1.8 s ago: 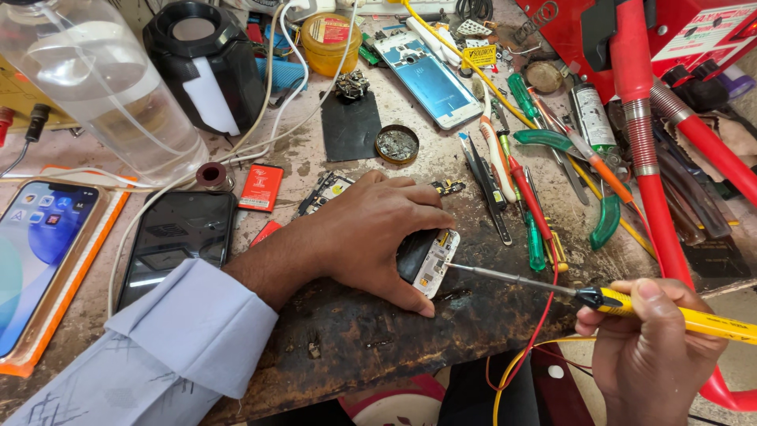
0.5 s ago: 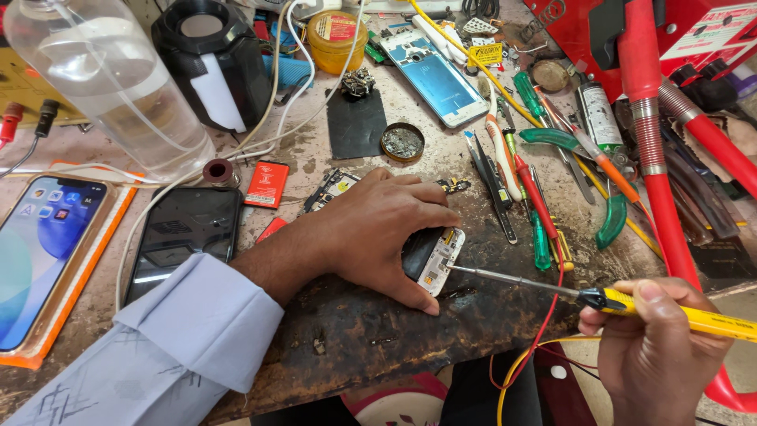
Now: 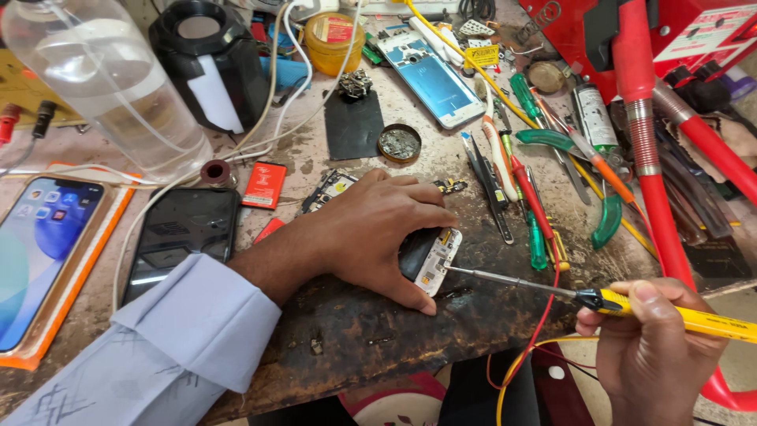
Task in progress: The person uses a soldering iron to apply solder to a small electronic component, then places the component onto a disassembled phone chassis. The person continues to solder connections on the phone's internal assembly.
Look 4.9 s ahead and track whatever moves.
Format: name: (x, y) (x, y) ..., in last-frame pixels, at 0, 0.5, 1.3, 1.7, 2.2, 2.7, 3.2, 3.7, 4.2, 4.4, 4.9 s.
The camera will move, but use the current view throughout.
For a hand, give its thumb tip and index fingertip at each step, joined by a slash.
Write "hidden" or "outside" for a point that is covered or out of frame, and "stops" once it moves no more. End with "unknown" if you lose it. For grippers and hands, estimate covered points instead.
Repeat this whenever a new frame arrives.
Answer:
yellow soldering iron: (615, 303) (613, 303) (620, 302) (616, 303) (623, 303) (616, 301) (614, 302) (617, 303) (616, 301) (624, 293) outside
right hand: (642, 293)/(628, 306) (641, 295)/(628, 306) (652, 291)/(639, 304) (643, 293)/(632, 305) (657, 293)/(643, 303) (645, 294)/(634, 306) (645, 294)/(635, 306) (644, 292)/(631, 300) (642, 293)/(628, 301) (655, 282)/(632, 286) outside

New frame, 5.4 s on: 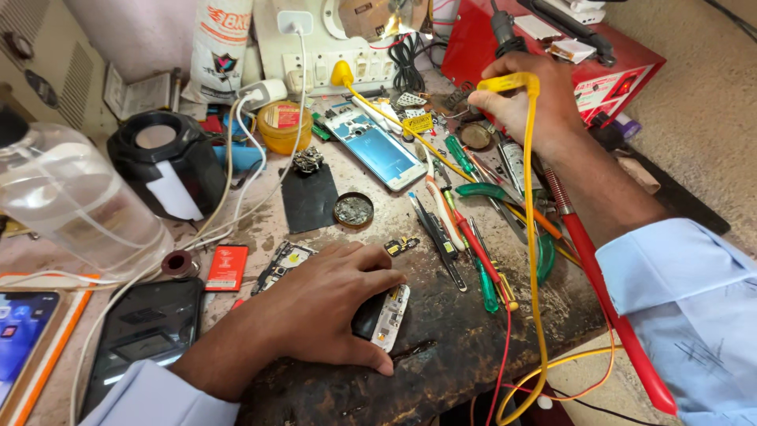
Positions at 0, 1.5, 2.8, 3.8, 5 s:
yellow soldering iron: (503, 83) (499, 105) stops
left hand: (386, 377)/(402, 277) (390, 373)/(399, 275) (390, 359)/(400, 279) stops
right hand: (475, 98)/(490, 77) (463, 175)/(444, 169) (413, 313)/(412, 304) (415, 309)/(412, 299) (409, 316)/(405, 303)

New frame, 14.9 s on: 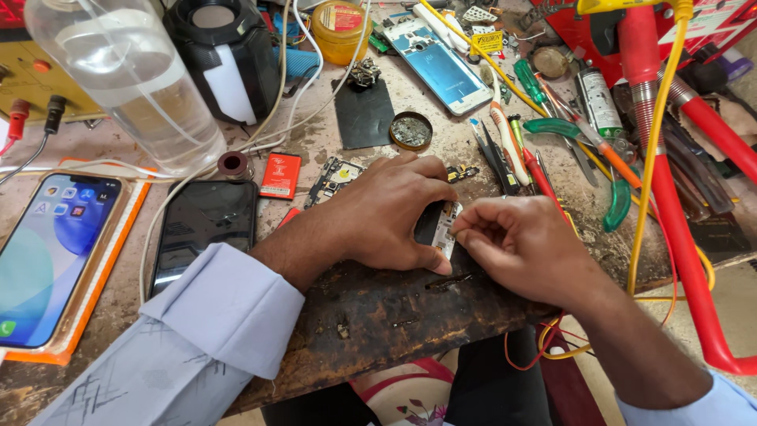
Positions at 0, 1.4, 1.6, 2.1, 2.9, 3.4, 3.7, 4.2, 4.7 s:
small white-wrapped blade: (453, 231) (451, 229) (454, 233) (506, 231) (467, 217) (464, 214) (460, 219) stops
left hand: (442, 277)/(450, 203) (440, 276)/(451, 202) (442, 277)/(453, 199) (440, 275)/(460, 182) (447, 274)/(456, 183) stops
right hand: (466, 239)/(461, 232) (462, 235)/(461, 231) (466, 235)/(460, 230) (520, 232)/(506, 214) (478, 219)/(473, 205) (476, 218)/(473, 204) (470, 219)/(468, 209) (471, 224)/(465, 213) (467, 221)/(462, 212)

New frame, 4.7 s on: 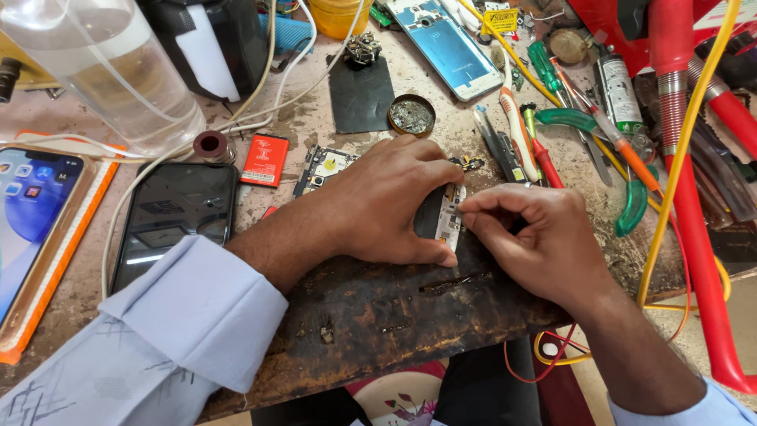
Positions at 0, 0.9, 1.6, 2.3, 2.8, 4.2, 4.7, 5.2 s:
small white-wrapped blade: (460, 212) (485, 222) (463, 215) (460, 216) (461, 217) (460, 207) (463, 214) (460, 215)
right hand: (473, 217)/(468, 206) (490, 227)/(485, 206) (476, 220)/(472, 207) (472, 223)/(475, 210) (474, 222)/(473, 211) (474, 217)/(465, 208) (473, 219)/(471, 205) (473, 224)/(472, 210)

